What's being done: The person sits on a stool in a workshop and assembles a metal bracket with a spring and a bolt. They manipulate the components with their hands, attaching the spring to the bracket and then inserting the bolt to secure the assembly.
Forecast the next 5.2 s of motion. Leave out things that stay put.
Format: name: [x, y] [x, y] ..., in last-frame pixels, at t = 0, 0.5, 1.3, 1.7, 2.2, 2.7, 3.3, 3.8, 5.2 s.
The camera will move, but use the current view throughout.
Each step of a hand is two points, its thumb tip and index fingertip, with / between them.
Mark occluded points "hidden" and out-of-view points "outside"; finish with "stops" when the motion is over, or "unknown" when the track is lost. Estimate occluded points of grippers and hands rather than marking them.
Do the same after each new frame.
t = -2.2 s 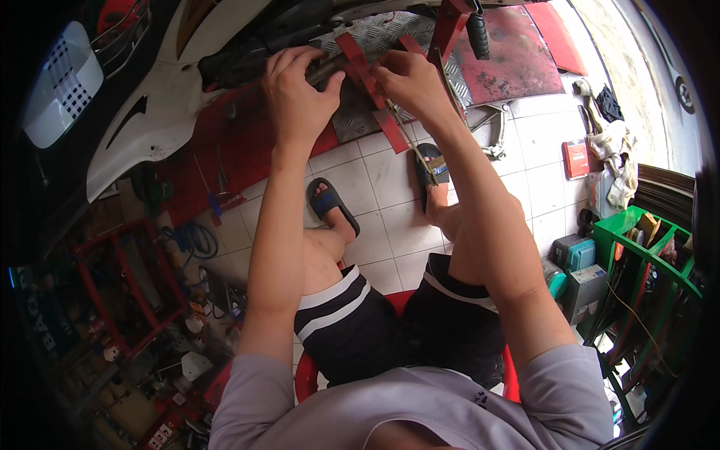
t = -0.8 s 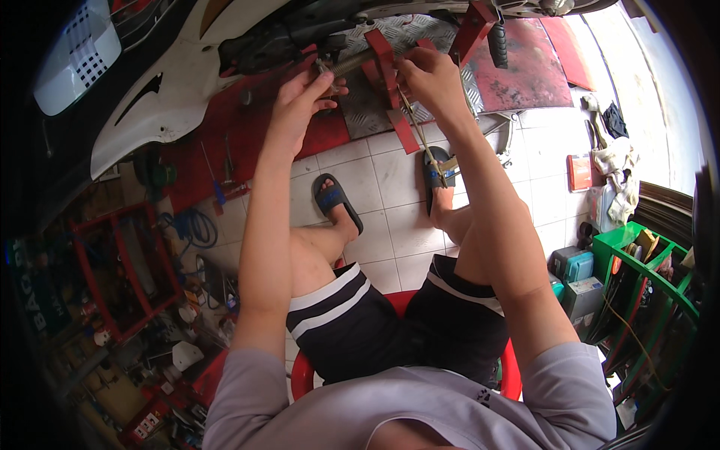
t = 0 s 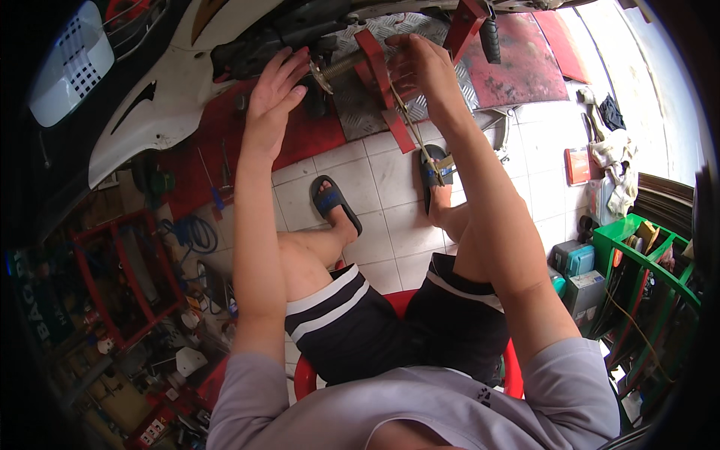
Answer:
left hand: [302, 77]/[303, 54] [310, 65]/[324, 61] [327, 83]/[332, 68] [319, 61]/[325, 50] [304, 74]/[315, 62] [288, 71]/[309, 55] [284, 67]/[309, 52] [276, 66]/[305, 50] [304, 64]/[327, 66]
right hand: [413, 38]/[388, 44] [452, 32]/[413, 36] [445, 27]/[407, 34] [426, 34]/[401, 44] [357, 79]/[344, 82] [373, 79]/[364, 84] [376, 78]/[366, 82] [377, 74]/[367, 83] [377, 38]/[375, 42]

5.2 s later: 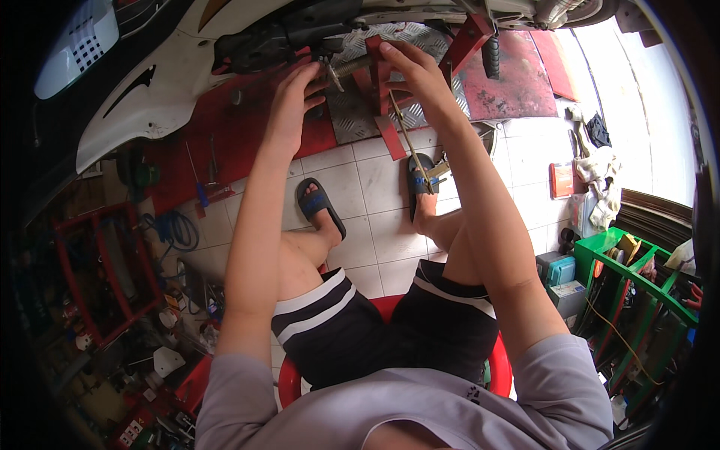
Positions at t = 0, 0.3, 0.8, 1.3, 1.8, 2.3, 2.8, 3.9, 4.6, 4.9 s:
left hand: [312, 62]/[333, 67] [325, 65]/[346, 85] [324, 61]/[338, 57] [324, 62]/[344, 68] [301, 67]/[317, 55] [282, 56]/[319, 42] [288, 57]/[322, 48] [292, 58]/[318, 42] [298, 60]/[328, 45] [307, 58]/[330, 60]
right hand: [387, 44]/[383, 48] [396, 45]/[395, 59] [395, 42]/[391, 52] [393, 47]/[389, 48] [394, 43]/[391, 44] [432, 24]/[406, 23] [435, 26]/[408, 23] [448, 24]/[415, 18] [429, 30]/[400, 28] [414, 33]/[399, 43]

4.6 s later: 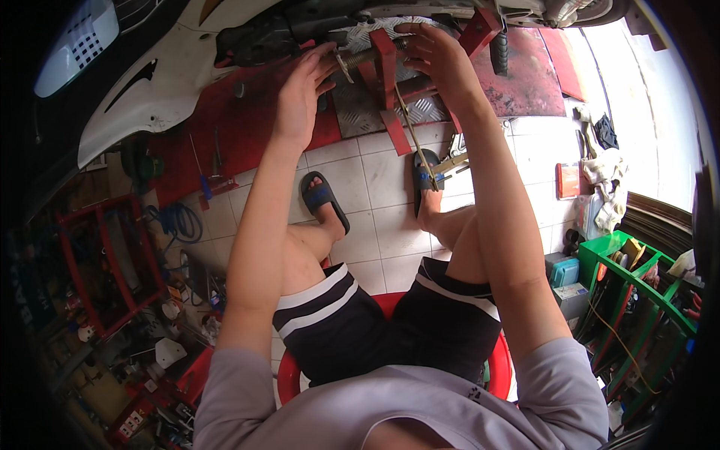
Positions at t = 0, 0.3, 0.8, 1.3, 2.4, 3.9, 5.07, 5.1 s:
threaded metal bolt with disc knob: [360, 60] [361, 58] [365, 58] [366, 57] [368, 58] [367, 55] [377, 52] [376, 53]
left hand: [301, 53]/[333, 38] [311, 51]/[335, 53] [344, 55]/[358, 73] [347, 58]/[360, 68] [360, 72]/[365, 68] [325, 55]/[334, 42] [337, 43]/[355, 40] [329, 40]/[348, 35]
right hand: [437, 24]/[407, 22] [421, 27]/[406, 37] [405, 44]/[401, 42] [397, 39]/[394, 44] [397, 34]/[392, 41] [407, 38]/[397, 37] [420, 34]/[413, 42] [420, 35]/[413, 41]

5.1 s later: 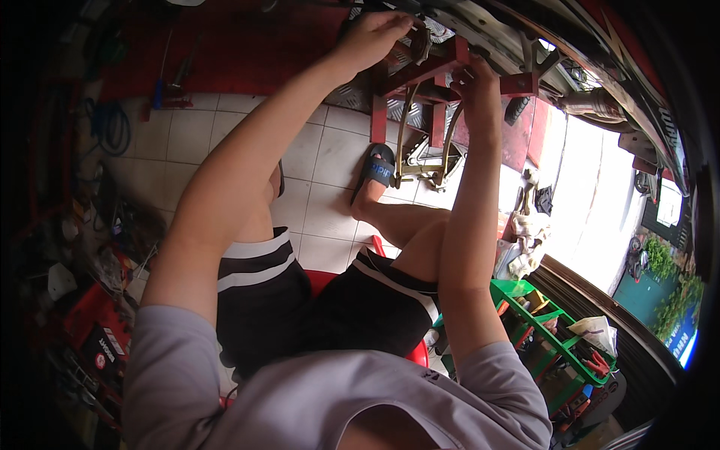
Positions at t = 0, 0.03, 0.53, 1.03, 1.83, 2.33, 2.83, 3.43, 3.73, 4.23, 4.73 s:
left hand: [408, 20]/[419, 27] [405, 13]/[418, 20] [399, 15]/[408, 24] [408, 27]/[411, 39] [395, 7]/[415, 18] [392, 2]/[411, 13] [396, 9]/[416, 25] [402, 15]/[416, 29] [400, 13]/[419, 30] outside/[428, 13] [402, 11]/[419, 24]
right hand: [473, 58]/[462, 59] [474, 59]/[462, 59] [480, 60]/[471, 68] [491, 68]/[479, 70] [493, 66]/[466, 61] [490, 64]/[462, 61] [489, 64]/[461, 62] [488, 63]/[462, 62] [476, 56]/[454, 64] stops

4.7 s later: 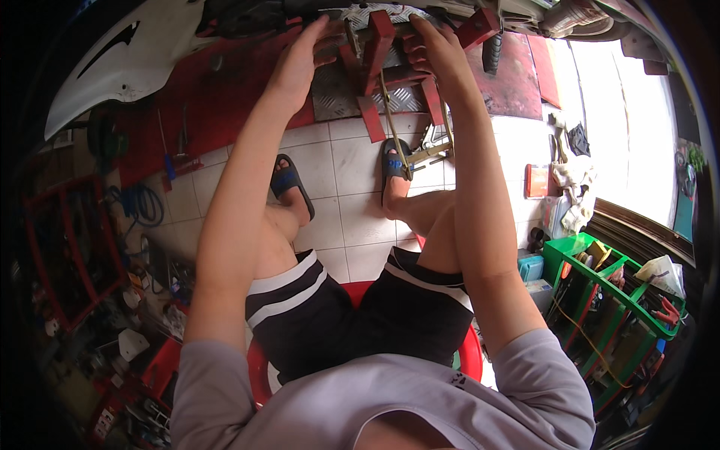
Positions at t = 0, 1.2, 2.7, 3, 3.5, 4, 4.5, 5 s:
left hand: [315, 17]/[344, 18] [311, 15]/[351, 16] [308, 13]/[350, 8] [310, 13]/[352, 10] [316, 13]/[357, 10] [319, 15]/[360, 17] [321, 17]/[355, 14] [324, 15]/[355, 13]

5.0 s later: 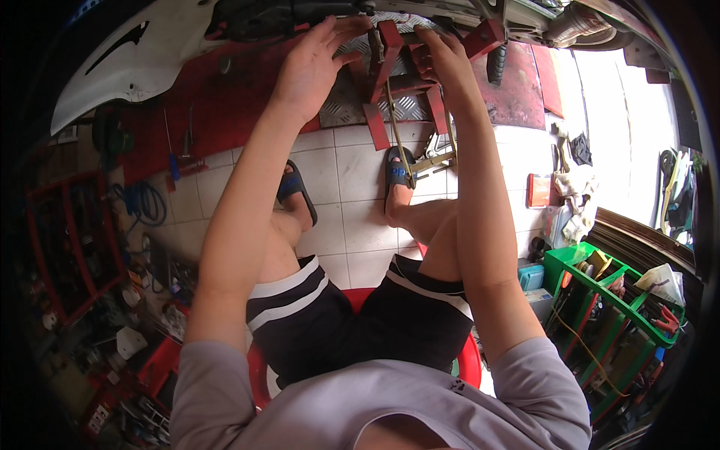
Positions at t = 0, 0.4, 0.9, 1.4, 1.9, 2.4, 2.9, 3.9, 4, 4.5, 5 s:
threaded metal bolt with disc knob: [380, 43] [379, 41] [378, 42] [346, 31] stops
threaded metal bolt with disc knob: [187, 142] [187, 142] [187, 142] [187, 142] [187, 142] [201, 150] [194, 164] [476, 59] [474, 62] [470, 63] [468, 62]
left hand: [331, 23]/[362, 21] [384, 47]/[376, 43] [383, 56]/[373, 25] [238, 104]/[234, 113] [191, 164]/[187, 151] [200, 166]/[199, 156] [195, 177]/[197, 166] [438, 81]/[431, 49] [442, 79]/[432, 47] [440, 63]/[436, 42] [439, 64]/[436, 40]
right hand: [419, 32]/[414, 41] [416, 33]/[412, 44] [418, 32]/[413, 39] [448, 25]/[440, 33] [432, 29]/[420, 32] [414, 27]/[403, 34] [347, 28]/[354, 38] [491, 68]/[486, 70] [489, 69]/[485, 70] [492, 56]/[483, 57] [496, 58]/[483, 48]

